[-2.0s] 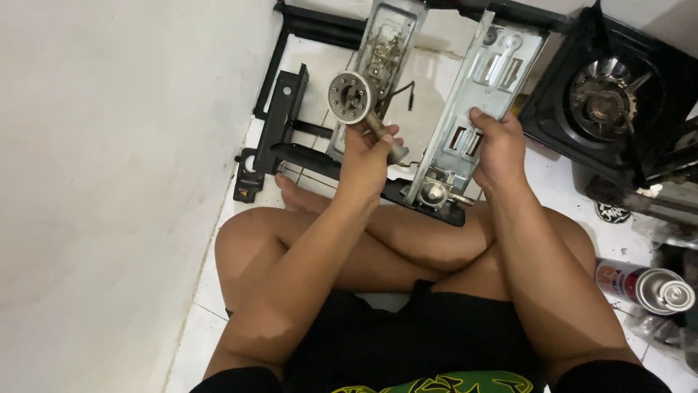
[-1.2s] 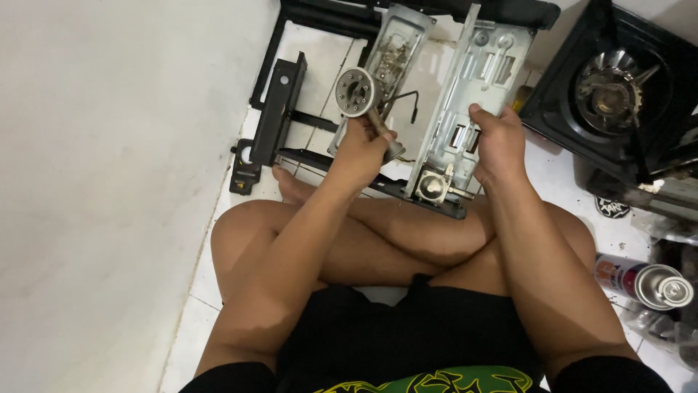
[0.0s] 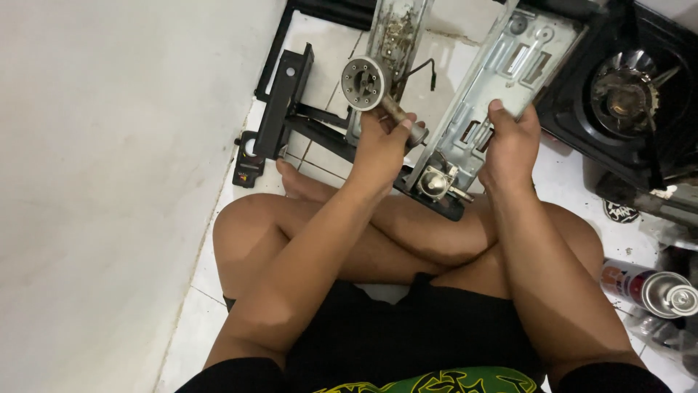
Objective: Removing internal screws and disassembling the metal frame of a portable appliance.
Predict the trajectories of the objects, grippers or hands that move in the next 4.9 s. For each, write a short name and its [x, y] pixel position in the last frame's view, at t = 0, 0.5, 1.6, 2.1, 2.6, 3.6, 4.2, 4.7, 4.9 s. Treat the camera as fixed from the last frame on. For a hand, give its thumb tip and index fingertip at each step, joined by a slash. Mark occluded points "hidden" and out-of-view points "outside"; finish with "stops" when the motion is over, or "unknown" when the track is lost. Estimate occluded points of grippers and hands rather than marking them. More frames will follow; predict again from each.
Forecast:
metal stove chassis with black side rails: [438, 90] [441, 91] [404, 126] [402, 132] [402, 133] [402, 136] stops
round burner head with tube and wire: [370, 91] [375, 87] [347, 129] [357, 147] [360, 151] [351, 171] [353, 170] [355, 163] [367, 166]
left hand: [407, 119]/[389, 105] [407, 118]/[399, 108] [368, 189]/[378, 157] [360, 163]/[374, 129] [368, 168]/[376, 128] [379, 149]/[387, 150] [377, 143]/[382, 132] [376, 132]/[369, 125] [378, 114]/[376, 121]
right hand: [496, 100]/[503, 88] [498, 101]/[504, 90] [463, 124]/[456, 112] [461, 126]/[454, 115] [457, 123]/[457, 108] [463, 125]/[455, 112] stops

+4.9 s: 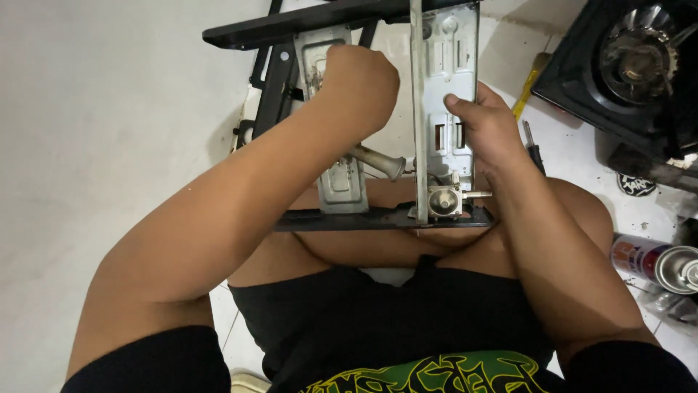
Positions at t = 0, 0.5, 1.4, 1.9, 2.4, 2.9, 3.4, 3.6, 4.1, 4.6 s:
round burner head with tube and wire: [356, 151] [340, 146] [304, 146] [306, 142] [311, 131] [313, 126] [310, 131] [317, 131] [320, 134] [328, 135]
left hand: [365, 94]/[364, 102] [365, 108]/[361, 108] [338, 127]/[323, 96] [268, 110]/[305, 90] [275, 154]/[260, 146] [313, 199]/[307, 199] [316, 170]/[302, 93] [325, 161]/[310, 92] [328, 166]/[314, 98] [336, 165]/[322, 98]

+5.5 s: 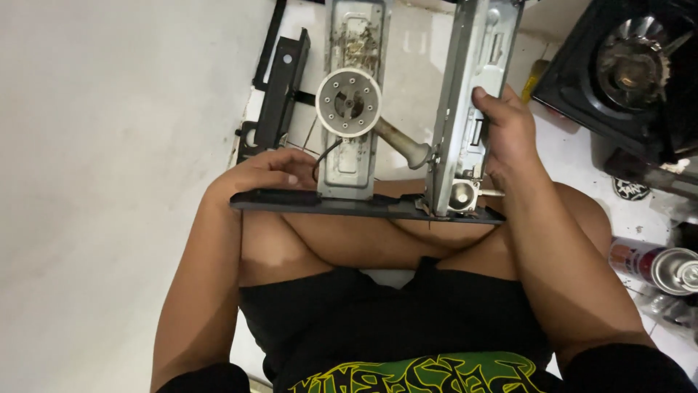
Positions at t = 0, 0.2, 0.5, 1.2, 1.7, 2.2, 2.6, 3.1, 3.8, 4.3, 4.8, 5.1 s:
metal stove chassis with black side rails: [406, 96] [411, 93] [412, 92] [411, 99] [408, 74] [389, 73] [394, 76] [392, 83] [372, 74] stops
round burner head with tube and wire: [357, 108] [363, 102] [364, 96] [355, 102] [348, 77] [336, 73] [349, 78] [347, 85] [347, 85] [350, 77] [343, 77] [334, 80]
left hand: [294, 181]/[315, 164] [298, 178]/[314, 162] [326, 182]/[334, 179] [267, 155]/[276, 142] [312, 99]/[316, 94] [321, 100]/[321, 106] [313, 121]/[311, 133] [355, 135]/[352, 140] [381, 121]/[391, 112] [388, 116]/[391, 101] [384, 119]/[387, 106] [384, 140]/[390, 124]
right hand: [479, 96]/[480, 86] [487, 91]/[488, 83] [492, 90]/[492, 85] [480, 95]/[479, 87] [467, 68]/[473, 58] [439, 66]/[450, 58] [440, 72]/[453, 66] [448, 77]/[463, 70] [396, 134]/[393, 109] [413, 120]/[421, 101] [410, 125]/[419, 102] [427, 127]/[428, 126]

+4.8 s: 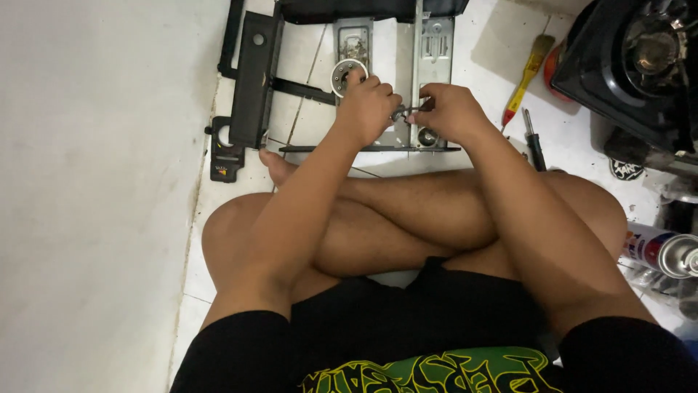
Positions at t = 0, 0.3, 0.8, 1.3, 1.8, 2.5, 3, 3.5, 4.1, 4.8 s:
left hand: [386, 119]/[389, 106] [388, 141]/[395, 125] [398, 143]/[398, 138] [403, 141]/[402, 137] [407, 142]/[410, 132] [408, 157]/[414, 132] [400, 145]/[412, 133] [406, 129]/[409, 129] [402, 148]/[409, 134] [401, 126]/[405, 91]
right hand: [414, 125]/[422, 102] [434, 129]/[435, 127] [437, 144]/[430, 140] [438, 145]/[430, 144] [435, 149]/[427, 152] [437, 145]/[429, 150] [441, 149]/[430, 152] [437, 148]/[434, 151] [458, 138]/[449, 133] [440, 126]/[447, 106]

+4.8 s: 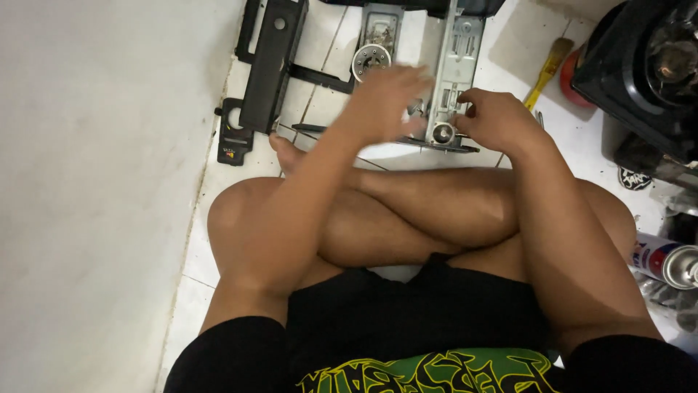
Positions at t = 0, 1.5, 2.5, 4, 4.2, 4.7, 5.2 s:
metal stove chassis with black side rails: [414, 68] [421, 68] [423, 70] [432, 33] [429, 32] [423, 24] [380, 72]
round burner head with tube and wire: [373, 64] [388, 72] [390, 76] [378, 55] [378, 57] [351, 59] [374, 31]
left hand: [418, 119]/[425, 83] [369, 87]/[383, 42] [358, 66]/[361, 45] [392, 53]/[354, 22] [435, 79]/[401, 65] [361, 35]/[396, 47] [371, 66]/[417, 41]
right hand: [458, 122]/[464, 102] [450, 116]/[452, 101] [441, 114]/[460, 86] [454, 90]/[467, 80] [450, 85]/[463, 78] [410, 98]/[424, 98] [417, 172]/[424, 167]

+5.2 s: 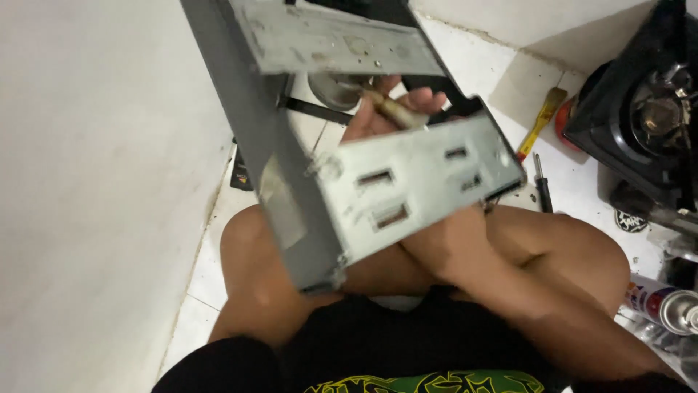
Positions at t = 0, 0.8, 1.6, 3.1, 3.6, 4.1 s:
metal stove chassis with black side rails: [360, 120] [401, 210] [411, 241] [409, 285] [398, 282] [398, 285]
round burner head with tube and wire: [349, 90] [442, 204] [422, 158] [411, 202] [398, 205] [400, 206]
left hand: [356, 108]/[400, 88] [430, 202]/[454, 193] [432, 220]/[466, 193] [317, 216]/[337, 188] [292, 212]/[320, 179] [294, 214]/[321, 177]
right hand: [403, 205]/[411, 201] [412, 299]/[412, 280] [454, 251]/[492, 180] [375, 277]/[359, 228] [365, 279]/[342, 232] [364, 281]/[344, 233]

